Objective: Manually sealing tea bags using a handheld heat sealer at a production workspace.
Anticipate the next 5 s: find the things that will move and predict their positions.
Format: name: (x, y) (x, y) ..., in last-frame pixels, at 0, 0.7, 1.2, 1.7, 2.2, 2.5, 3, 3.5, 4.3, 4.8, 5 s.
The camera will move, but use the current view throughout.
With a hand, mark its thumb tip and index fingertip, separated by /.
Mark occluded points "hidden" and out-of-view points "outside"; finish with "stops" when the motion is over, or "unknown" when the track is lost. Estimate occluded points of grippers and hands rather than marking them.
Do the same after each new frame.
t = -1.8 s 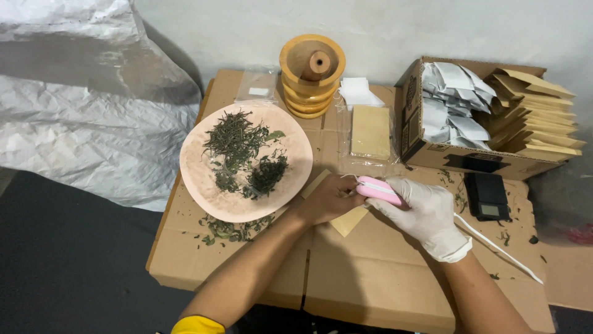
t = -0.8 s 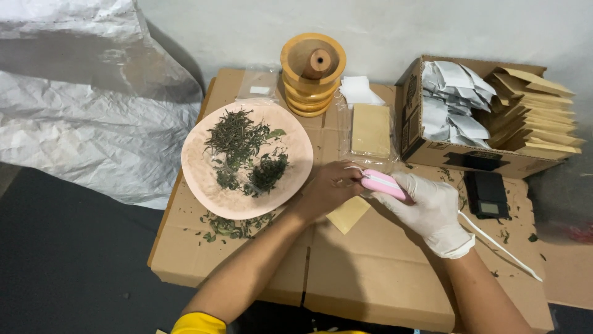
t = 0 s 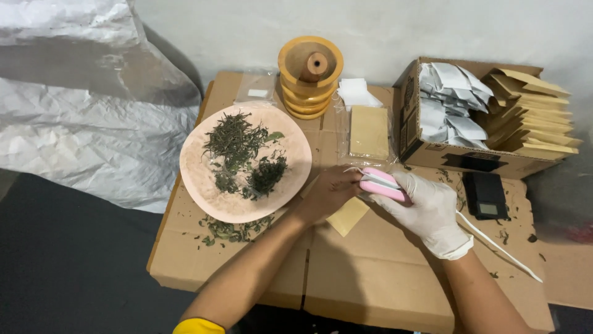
pink handheld heat sealer: (385, 186) (386, 187) (384, 188) (388, 189) (388, 191) (382, 195) (404, 197) (387, 205) (398, 197) (387, 197) (384, 197)
filled white tea bag: (365, 190) (365, 191) (367, 185) (371, 186) (374, 186) (362, 191) (355, 187) (368, 192) (373, 212) (363, 210) (362, 211)
left hand: (369, 185)/(364, 189) (365, 188)/(363, 189) (368, 192)/(364, 187) (375, 190)/(373, 187) (373, 186)/(377, 187) (372, 198)/(374, 196) (357, 191)/(364, 182) (368, 197)/(374, 192) (372, 207)/(377, 207) (368, 201)/(373, 200) (367, 199)/(370, 203)
right hand: (371, 196)/(386, 182) (367, 196)/(385, 183) (371, 200)/(386, 186) (379, 196)/(392, 181) (382, 195)/(392, 182) (380, 199)/(387, 188) (398, 208)/(402, 190) (373, 212)/(390, 192) (380, 204)/(390, 191) (375, 207)/(387, 192) (374, 205)/(385, 192)

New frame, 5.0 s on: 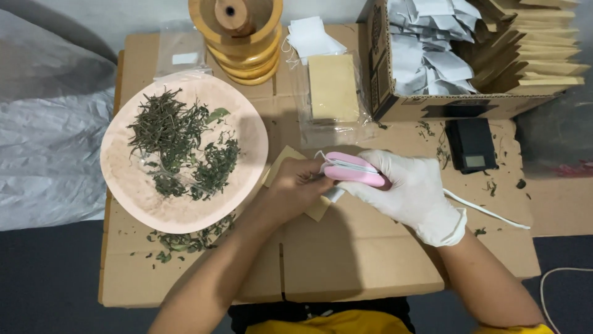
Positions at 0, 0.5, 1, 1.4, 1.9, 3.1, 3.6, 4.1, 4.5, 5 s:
pink handheld heat sealer: (357, 172) (353, 175) (352, 175) (354, 182) (362, 173) (355, 177) (351, 182) (345, 188) (341, 190) (335, 190)
filled white tea bag: (334, 191) (332, 195) (335, 196) (335, 201) (337, 194) (331, 198) (324, 195) (324, 202) (326, 213) (328, 216)
left hand: (337, 177)/(342, 180) (335, 179)/(326, 189) (336, 182)/(327, 191) (336, 186)/(314, 199) (344, 184)/(334, 201) (334, 188)/(330, 190) (330, 196)/(322, 193) (332, 197)/(331, 203) (345, 206)/(327, 218) (344, 213)/(319, 225)
right hand: (345, 184)/(356, 166) (342, 184)/(357, 167) (342, 184)/(356, 169) (343, 189)/(356, 177) (349, 189)/(354, 182) (344, 189)/(352, 175) (339, 192)/(354, 178) (339, 197)/(346, 185) (340, 204)/(347, 206) (342, 198)/(349, 213)

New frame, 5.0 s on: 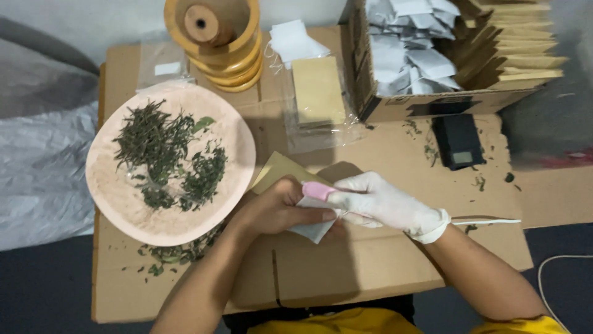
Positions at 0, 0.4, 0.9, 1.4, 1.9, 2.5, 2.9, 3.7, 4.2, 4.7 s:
pink handheld heat sealer: (322, 193) (322, 189) (331, 189) (327, 196) (319, 194) (319, 194) (318, 194) (360, 159) (374, 171) (374, 171)
filled white tea bag: (315, 220) (312, 218) (310, 212) (314, 218) (309, 224) (310, 224) (310, 224) (284, 163) (249, 137) (225, 128)
left hand: (331, 216)/(307, 230) (337, 218)/(314, 234) (323, 206)/(303, 220) (321, 208)/(320, 214) (332, 228)/(328, 231) (332, 227)/(337, 227) (331, 230)/(335, 228) (309, 164)/(317, 168) (277, 136)/(281, 127) (247, 123)/(249, 105)
right hand: (330, 200)/(338, 215) (328, 192)/(341, 211) (326, 200)/(331, 202) (319, 202)/(336, 202) (325, 205)/(335, 216) (325, 200)/(341, 218) (324, 200)/(342, 219) (350, 180)/(372, 154) (302, 211)/(309, 161) (315, 189)/(317, 176)

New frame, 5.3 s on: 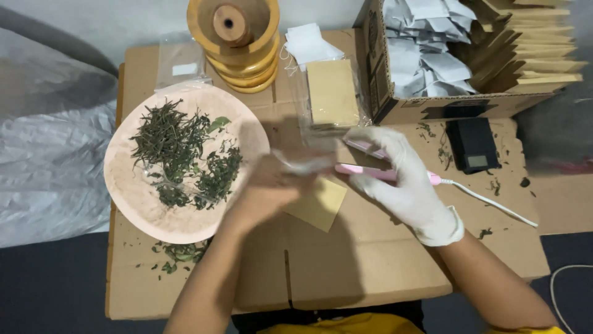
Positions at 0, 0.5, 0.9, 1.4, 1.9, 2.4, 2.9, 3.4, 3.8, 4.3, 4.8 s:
filled white tea bag: (302, 164) (340, 164) (368, 147) (376, 147) (374, 151) (386, 142) (380, 129) (364, 137) (370, 138) (363, 144) (362, 150)
brown kraft paper sachet: (318, 204) (318, 204) (333, 209) (343, 213) (332, 197) (343, 191) (358, 168) (341, 154) (346, 160) (351, 161) (352, 158)
left hand: (320, 161)/(322, 147) (335, 188)/(340, 149) (323, 234)/(338, 191) (321, 231)/(341, 181) (329, 212)/(323, 168) (346, 198)/(341, 149) (362, 183)/(341, 136) (353, 167)/(320, 121) (355, 176)/(333, 131) (358, 180)/(342, 137) (356, 181)/(349, 140)
right hand: (348, 178)/(355, 147) (356, 172)/(355, 165) (395, 145)/(399, 144) (394, 144)/(399, 147) (385, 145)/(393, 149) (412, 132)/(409, 126) (397, 138)/(400, 119) (390, 150)/(390, 128) (387, 146)/(387, 126) (369, 156)/(370, 138) (367, 162)/(362, 157)

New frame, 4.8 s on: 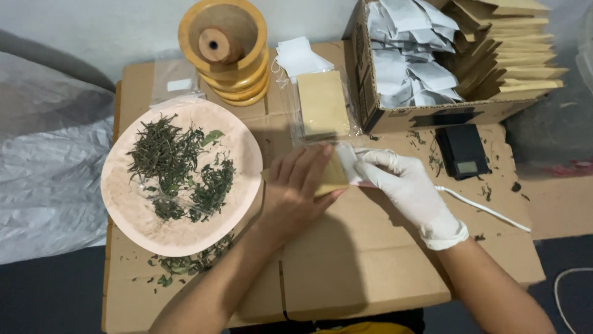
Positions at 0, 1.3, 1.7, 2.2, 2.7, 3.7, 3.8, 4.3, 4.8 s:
brown kraft paper sachet: (326, 173) (327, 182) (323, 182) (319, 181) (320, 183) (335, 209) (333, 206) (330, 207) (331, 225)
left hand: (344, 191)/(333, 152) (346, 197)/(326, 152) (344, 196)/(312, 145) (344, 196)/(314, 146) (348, 198)/(314, 146) (329, 186)/(319, 193) (330, 183)/(319, 189) (329, 176)/(325, 176) (315, 193)/(315, 179)
right hand: (353, 173)/(348, 168) (355, 185)/(337, 186) (341, 173)/(337, 156) (340, 187)/(335, 175) (331, 204)/(333, 183) (346, 184)/(348, 180) (345, 181)/(345, 177) (348, 181)/(351, 171) (341, 187)/(333, 177)

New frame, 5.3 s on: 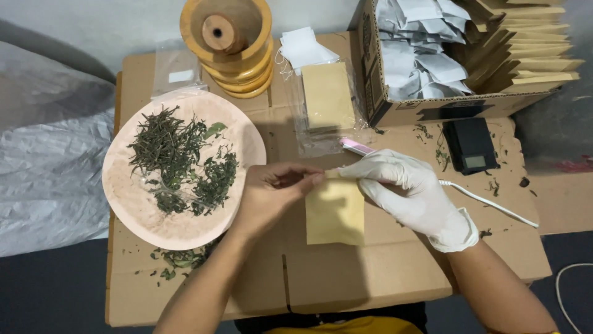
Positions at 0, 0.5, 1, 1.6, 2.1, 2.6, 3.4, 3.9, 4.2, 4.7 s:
pink handheld heat sealer: (362, 149) (362, 149) (362, 149) (362, 149) (369, 160) (378, 160) (350, 182) (345, 184) (347, 185) (347, 193)
brown kraft paper sachet: (335, 209) (340, 208) (332, 211) (322, 224) (312, 183) (310, 180) (323, 204) (315, 196) (307, 191) (302, 196)
left hand: (323, 183)/(321, 170) (342, 189)/(334, 169) (324, 190)/(326, 189) (311, 172)/(335, 187) (301, 159)/(300, 147) (291, 158)/(296, 153) (315, 173)/(314, 172) (301, 162)/(304, 167) (291, 160)/(293, 165) (292, 172)/(291, 168)
right hand: (351, 179)/(340, 170) (340, 179)/(341, 176) (343, 188)/(351, 189) (344, 204)/(341, 195) (358, 192)/(359, 136) (374, 178)/(362, 141) (342, 195)/(348, 184) (337, 191)/(340, 182) (331, 192)/(334, 183) (343, 207)/(347, 187)

